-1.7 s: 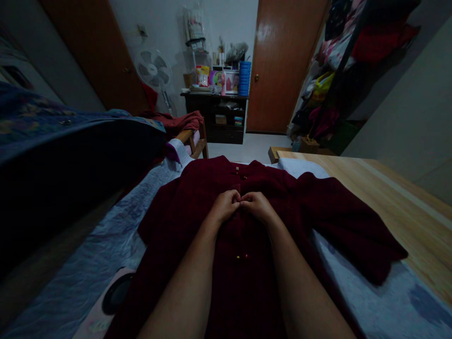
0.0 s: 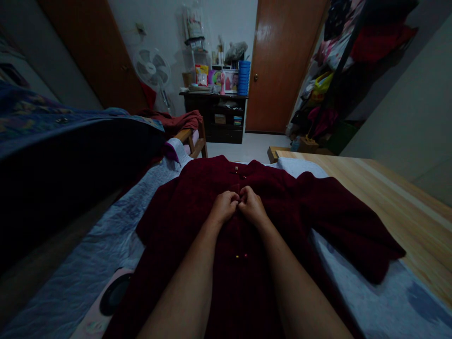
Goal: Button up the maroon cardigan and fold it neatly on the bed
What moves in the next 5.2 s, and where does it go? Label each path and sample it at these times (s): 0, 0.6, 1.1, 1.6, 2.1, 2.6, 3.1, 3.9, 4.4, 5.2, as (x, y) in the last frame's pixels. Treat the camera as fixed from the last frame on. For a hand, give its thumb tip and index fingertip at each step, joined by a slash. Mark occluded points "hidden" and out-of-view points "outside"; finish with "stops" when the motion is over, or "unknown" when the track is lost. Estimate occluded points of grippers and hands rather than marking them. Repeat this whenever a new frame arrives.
left hand: (235, 202)/(240, 202) (235, 202)/(241, 202) (235, 202)/(240, 202) (235, 203)/(240, 202) (241, 205)/(241, 204) (241, 205)/(241, 204) (241, 204)/(241, 193) (232, 194)/(233, 189) (229, 195)/(236, 189) (241, 197)/(245, 198)
right hand: (242, 204)/(240, 197) (243, 205)/(241, 195) (243, 204)/(242, 195) (243, 204)/(241, 195) (252, 192)/(246, 189) (252, 199)/(251, 191) (251, 188)/(248, 187) (248, 182)/(245, 179) (249, 184)/(246, 181) (246, 185)/(244, 185)

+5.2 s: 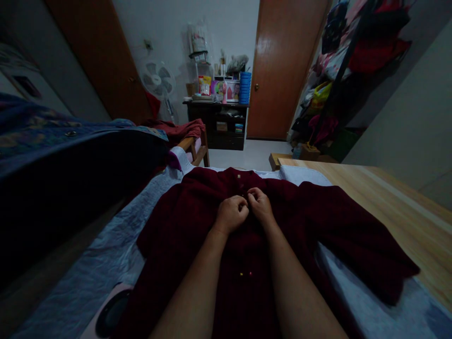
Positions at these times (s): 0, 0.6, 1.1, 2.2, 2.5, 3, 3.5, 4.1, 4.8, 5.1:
left hand: (244, 206)/(248, 208) (237, 200)/(242, 195) (240, 202)/(242, 199) (240, 199)/(243, 198) (240, 198)/(242, 197) stops
right hand: (249, 195)/(247, 195) (246, 199)/(242, 196) (245, 199)/(242, 195) (244, 196)/(241, 194) (244, 195)/(240, 193) (243, 198)/(238, 193) (244, 198)/(239, 194) (242, 198)/(239, 195) stops

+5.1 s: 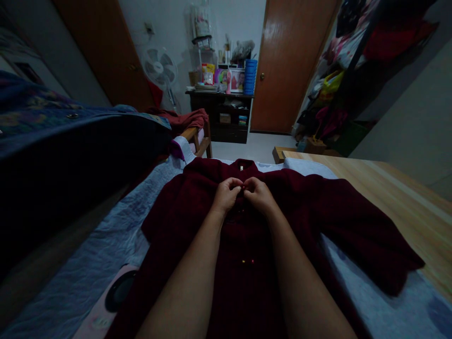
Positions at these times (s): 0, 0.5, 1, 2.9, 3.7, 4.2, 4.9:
maroon cardigan: (247, 239) (247, 239) (247, 239) (254, 254) (245, 258) (242, 277) (224, 301)
left hand: (241, 188)/(242, 185) (239, 187)/(242, 184) (239, 189)/(236, 170) (253, 218)/(247, 205) (296, 305)/(291, 292) (293, 298)/(294, 273) (246, 236)/(234, 224)
right hand: (244, 191)/(243, 187) (247, 186)/(244, 185) (256, 183)/(256, 177) (288, 227)/(280, 221) (350, 215)/(339, 214) (323, 199)/(311, 195) (265, 286)/(261, 290)

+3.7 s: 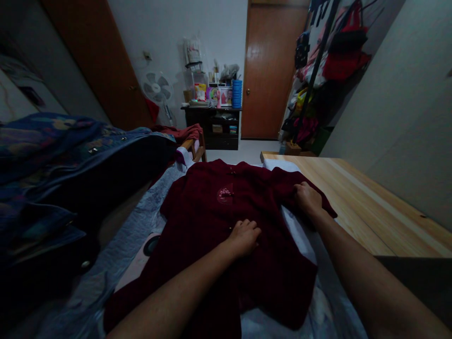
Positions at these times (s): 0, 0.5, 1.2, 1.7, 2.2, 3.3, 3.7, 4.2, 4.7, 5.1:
maroon cardigan: (232, 224) (227, 225) (217, 239) (213, 239) (198, 245) (206, 244) (200, 244) (198, 246) (197, 247) (219, 231)
left hand: (261, 243)/(259, 239) (256, 234)/(258, 223) (229, 206)/(223, 201) (206, 190)/(202, 180) (180, 199)/(165, 182) (217, 218)/(224, 213) (197, 234)/(207, 226) (193, 201)/(169, 185) (195, 211)/(178, 188) (201, 199)/(189, 184)
right hand: (296, 191)/(292, 192) (270, 178)/(265, 177) (238, 226)/(236, 228) (255, 245)/(255, 220) (266, 276)/(256, 259) (274, 249)/(280, 252) (250, 253)/(253, 251) (227, 234)/(226, 228) (219, 256)/(222, 220) (248, 212)/(244, 194)

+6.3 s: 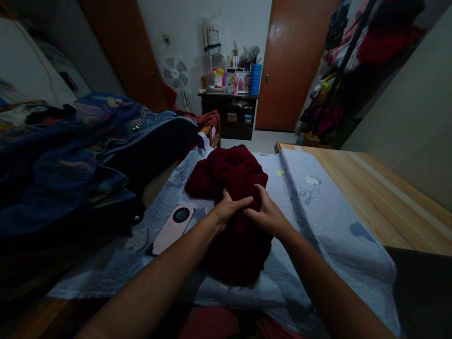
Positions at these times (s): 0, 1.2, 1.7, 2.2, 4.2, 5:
maroon cardigan: (235, 207) (227, 198) (241, 194) (231, 202) (229, 216) (229, 217)
left hand: (251, 199)/(235, 185) (219, 189)/(225, 192) (216, 177)/(213, 171) (203, 191)/(202, 189) (222, 171)/(209, 155) (210, 180)/(208, 169)
right hand: (247, 213)/(254, 183) (241, 214)/(236, 205) (264, 193)/(258, 181) (258, 214)/(248, 204) (245, 198)/(243, 196) (246, 193)/(247, 189)

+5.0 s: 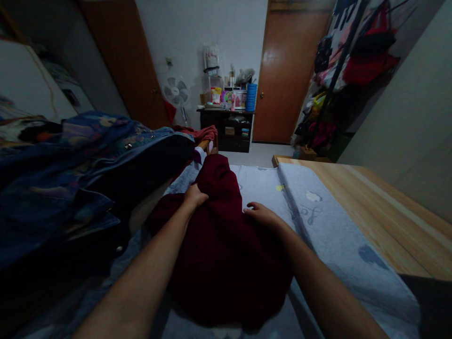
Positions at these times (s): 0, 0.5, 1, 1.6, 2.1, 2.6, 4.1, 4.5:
maroon cardigan: (226, 240) (230, 235) (231, 238) (237, 233) (234, 241) (231, 237) (234, 236) (231, 232)
left hand: (207, 198)/(204, 186) (226, 198)/(234, 186) (235, 211)/(246, 203) (217, 191)/(215, 172) (203, 196)/(200, 182) (204, 194)/(207, 178) unknown
right hand: (245, 212)/(246, 207) (248, 199)/(245, 196) (256, 181)/(251, 181) (264, 193)/(264, 179) (264, 200)/(265, 197) (255, 183)/(258, 183) (265, 189)/(264, 186) (278, 177)/(279, 175)

